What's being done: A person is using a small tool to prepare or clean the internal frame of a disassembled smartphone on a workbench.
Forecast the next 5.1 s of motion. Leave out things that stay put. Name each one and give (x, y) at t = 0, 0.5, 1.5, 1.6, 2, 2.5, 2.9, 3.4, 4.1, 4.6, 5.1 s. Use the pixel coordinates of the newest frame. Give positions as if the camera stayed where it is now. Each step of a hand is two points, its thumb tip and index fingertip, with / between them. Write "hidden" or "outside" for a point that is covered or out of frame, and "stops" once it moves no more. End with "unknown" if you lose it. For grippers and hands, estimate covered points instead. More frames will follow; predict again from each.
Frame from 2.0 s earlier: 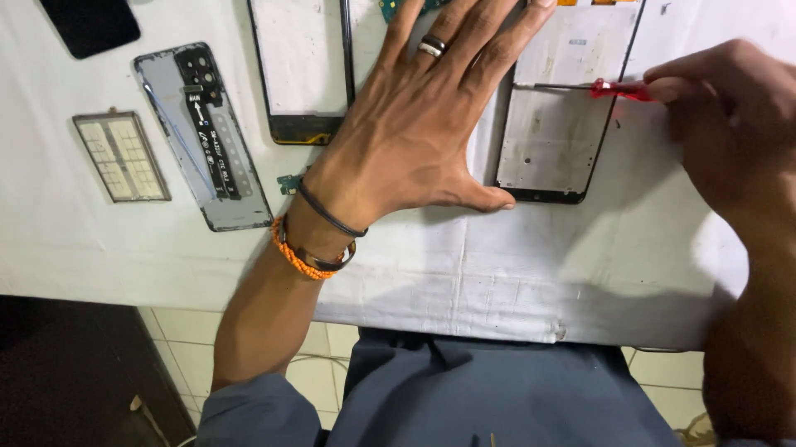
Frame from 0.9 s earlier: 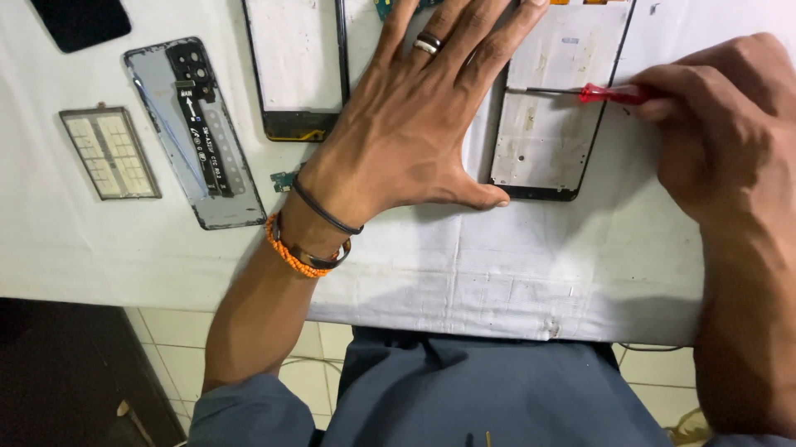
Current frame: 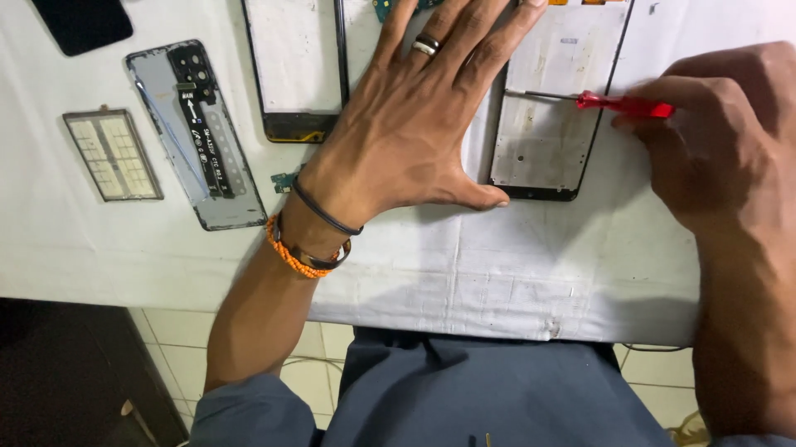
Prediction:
red-handled screwdriver: (592, 101) (591, 102) (598, 88) (598, 83) (598, 66) (598, 81) (598, 84) (594, 96) stops
left hand: (512, 207)/(533, 5) (511, 202)/(535, 3) (517, 200)/outside (519, 194)/outside (515, 174)/outside (518, 180)/outside (521, 178)/outside (521, 168)/outside (519, 184)/outside (536, 181)/outside (516, 176)/outside
right hand: (644, 96)/(637, 90) (617, 104)/(645, 83) (644, 75)/(657, 46) (645, 80)/(651, 78) (674, 37)/(653, 36) (667, 72)/(641, 65) (639, 89)/(652, 51) (668, 18)/(656, 5) (544, 79)/(558, 69) (520, 77)/(536, 88) (656, 142)/(660, 149)

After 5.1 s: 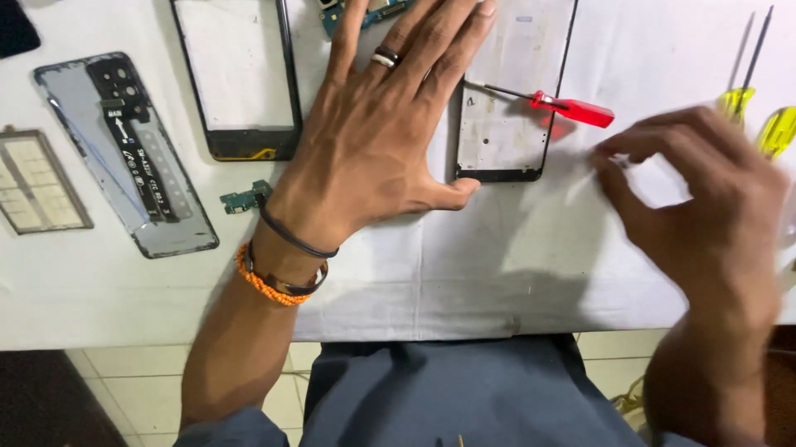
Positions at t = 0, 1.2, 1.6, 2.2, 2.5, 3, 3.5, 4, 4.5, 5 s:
red-handled screwdriver: (546, 102) (546, 102) (553, 82) (552, 90) (552, 100) (546, 116) stops
left hand: (478, 185)/(488, 7) (458, 119)/(487, 9) (498, 184)/(487, 6) (482, 190)/(486, 13) (486, 190)/(491, 12) (476, 189)/(488, 15) (477, 194)/(489, 13) (480, 186)/(490, 13) stops
right hand: (602, 148)/(606, 154) (493, 102)/(489, 102) (537, 87)/(558, 73) (648, 88)/(574, 66) (581, 100)/(606, 84) (629, 87)/(586, 86) (599, 91)/(576, 77) (600, 103)/(586, 106) (559, 126)/(586, 92) (593, 88)/(585, 85)

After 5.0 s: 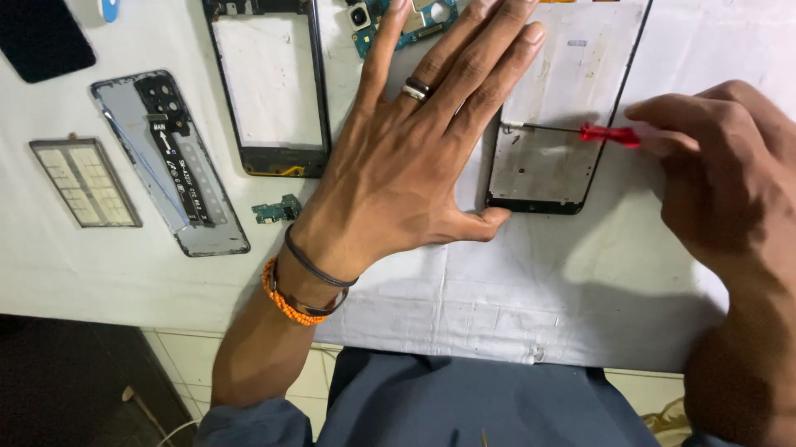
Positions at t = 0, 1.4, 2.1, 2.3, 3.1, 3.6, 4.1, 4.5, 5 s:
right hand: (650, 115)/(641, 112) (642, 135)/(655, 120) (630, 140)/(661, 118) (646, 122)/(644, 112) (651, 132)/(635, 118) (671, 125)/(639, 122) (686, 118)/(654, 130) (682, 126)/(649, 129) (679, 110)/(643, 109)

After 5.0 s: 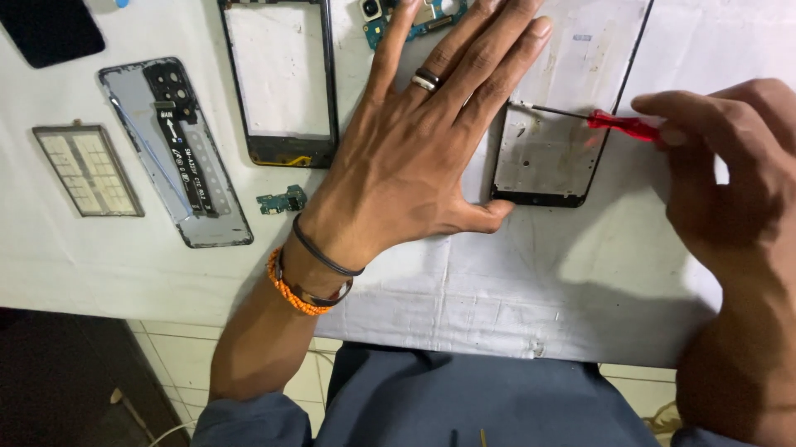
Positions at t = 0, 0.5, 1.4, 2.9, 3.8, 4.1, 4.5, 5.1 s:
red-handled screwdriver: (602, 120) (605, 109) (612, 102) (599, 133) (600, 131) (594, 138) stops
right hand: (676, 108)/(642, 107) (649, 105)/(645, 105) (690, 96)/(676, 129) (628, 132)/(638, 132) (652, 134)/(643, 117) (630, 144)/(646, 132) (631, 148)/(630, 127) (621, 135)/(622, 129)

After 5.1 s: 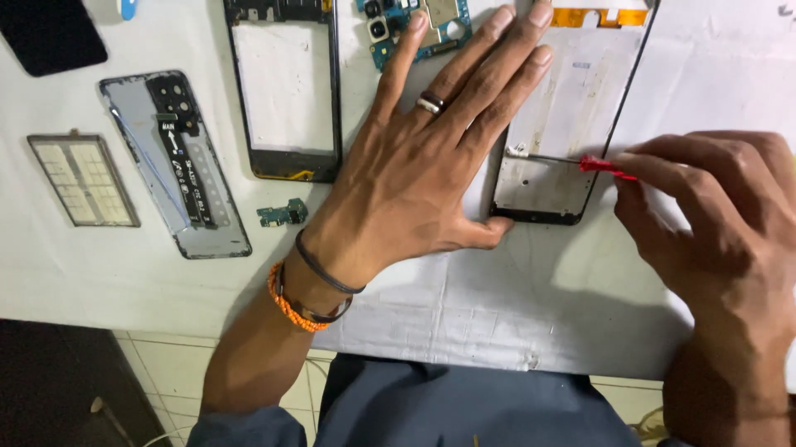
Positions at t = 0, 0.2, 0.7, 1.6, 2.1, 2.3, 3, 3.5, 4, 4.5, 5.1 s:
red-handled screwdriver: (592, 164) (594, 166) (595, 167) (601, 161) (600, 158) (595, 167) (613, 168) (634, 164) (633, 166) (605, 170) (595, 161)
left hand: (511, 222)/(545, 51) (512, 229)/(544, 50) (510, 235)/(542, 52) (511, 229)/(544, 52) (509, 229)/(546, 52) (508, 227)/(546, 54) (515, 216)/(543, 53) (522, 221)/(542, 53) (535, 224)/(544, 50) (548, 230)/(545, 54) (510, 239)/(547, 55)
right hand: (616, 158)/(617, 154) (624, 163)/(646, 149) (603, 157)/(619, 158) (619, 151)/(624, 160) (618, 148)/(624, 158) (605, 162)/(621, 159) (534, 154)/(534, 138) (533, 157)/(544, 151) (533, 156)/(536, 146) (537, 160)/(528, 157) (597, 156)/(613, 152)

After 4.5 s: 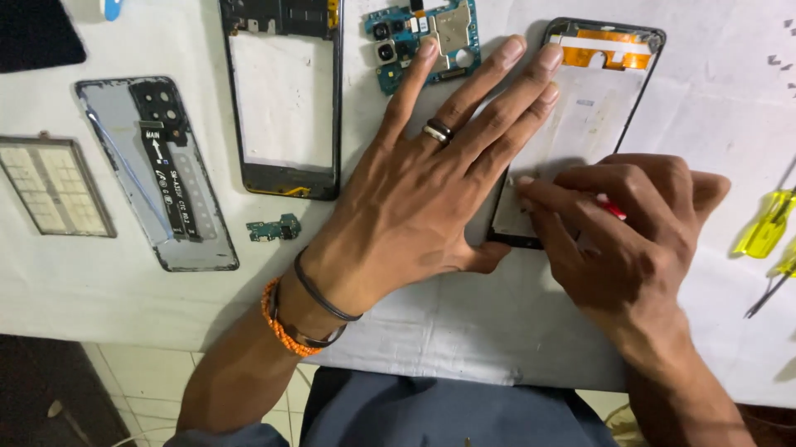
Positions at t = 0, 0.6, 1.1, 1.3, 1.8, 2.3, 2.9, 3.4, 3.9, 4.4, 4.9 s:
red-handled screwdriver: (603, 202) (592, 191) (593, 188) (595, 189) (590, 202) (585, 201) (583, 205) (580, 211) stops
left hand: (546, 257)/(553, 86) (506, 261)/(555, 88) (509, 260)/(558, 87) (508, 258)/(557, 87) (507, 259)/(556, 90) (507, 261)/(555, 88) (508, 263)/(557, 89) (508, 258)/(550, 91) (506, 259)/(555, 88) (506, 268)/(552, 88) (509, 258)/(555, 87)
right hand: (537, 187)/(530, 183) (594, 185)/(611, 184) (595, 172)/(617, 183) (605, 175)/(619, 191) (609, 212)/(620, 195) (612, 209)/(600, 189) (599, 215)/(598, 201) (604, 223)/(608, 197) (605, 227)/(615, 192) (609, 216)/(622, 222) (603, 232)/(608, 205)

